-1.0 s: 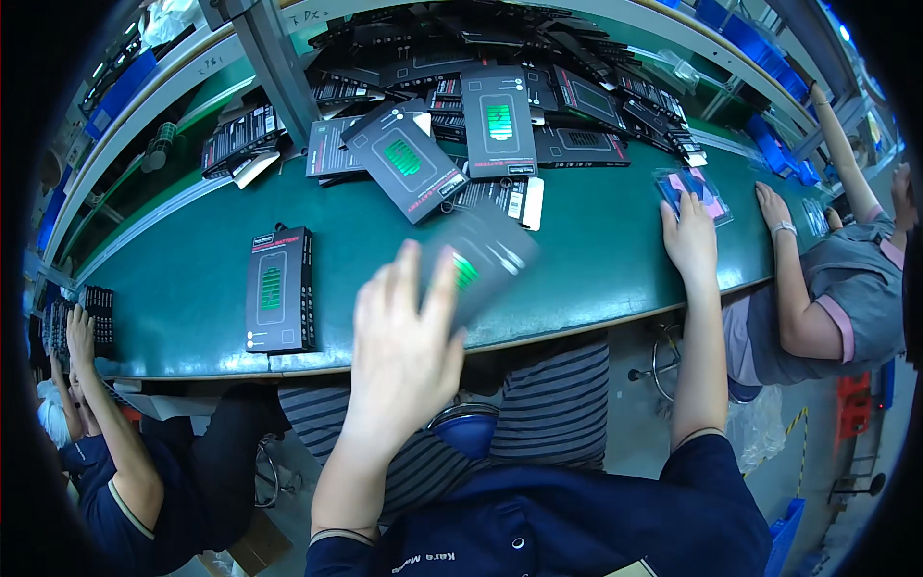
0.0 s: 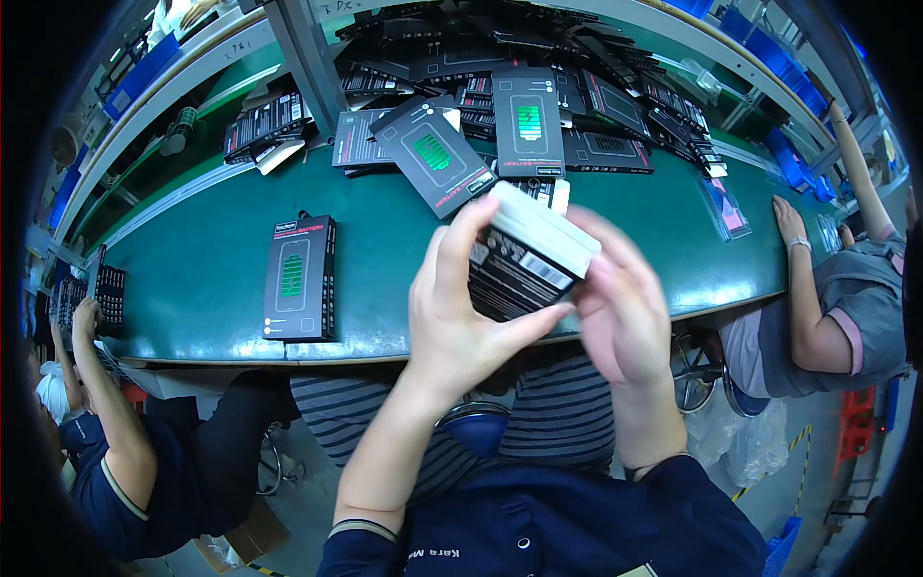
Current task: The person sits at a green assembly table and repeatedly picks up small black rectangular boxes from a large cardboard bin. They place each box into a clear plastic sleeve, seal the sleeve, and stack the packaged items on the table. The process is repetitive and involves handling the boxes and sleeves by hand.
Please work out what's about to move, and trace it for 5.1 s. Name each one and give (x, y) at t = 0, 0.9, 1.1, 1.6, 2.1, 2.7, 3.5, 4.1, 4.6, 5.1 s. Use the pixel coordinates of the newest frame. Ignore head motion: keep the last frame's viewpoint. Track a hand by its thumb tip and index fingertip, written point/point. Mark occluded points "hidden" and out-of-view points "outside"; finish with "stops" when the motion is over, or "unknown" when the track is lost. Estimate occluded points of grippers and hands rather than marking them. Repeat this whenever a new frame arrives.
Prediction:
black battery box: (522, 260) (462, 314) (332, 277) (285, 280) (285, 280) (285, 280) (285, 280) (285, 280) (285, 280) hidden
black battery box: (434, 154) (434, 154) (434, 154) (412, 237) (470, 298) (490, 308) (489, 306) (470, 298) (344, 284) (274, 271)
clear plastic pouch with pink and blue contents: (725, 205) (725, 205) (725, 205) (725, 205) (654, 237) (545, 316) hidden hidden hidden hidden
left hand: (549, 317)/(485, 216) (369, 287)/(364, 254) (323, 287)/(278, 232) (450, 275)/(415, 220) (449, 307)/(447, 255) (495, 345)/(489, 258) (458, 286)/(420, 265) (474, 296)/(410, 283) (340, 294)/(295, 233) (334, 306)/(281, 268)
right hand: (579, 269)/(546, 220) (463, 338)/(493, 337) (408, 352)/(410, 318) (504, 268)/(504, 256) (651, 261)/(668, 241) (551, 336)/(520, 298) (518, 282)/(538, 261) (468, 315)/(516, 273) (420, 384)/(436, 368) (427, 366)/(429, 354)

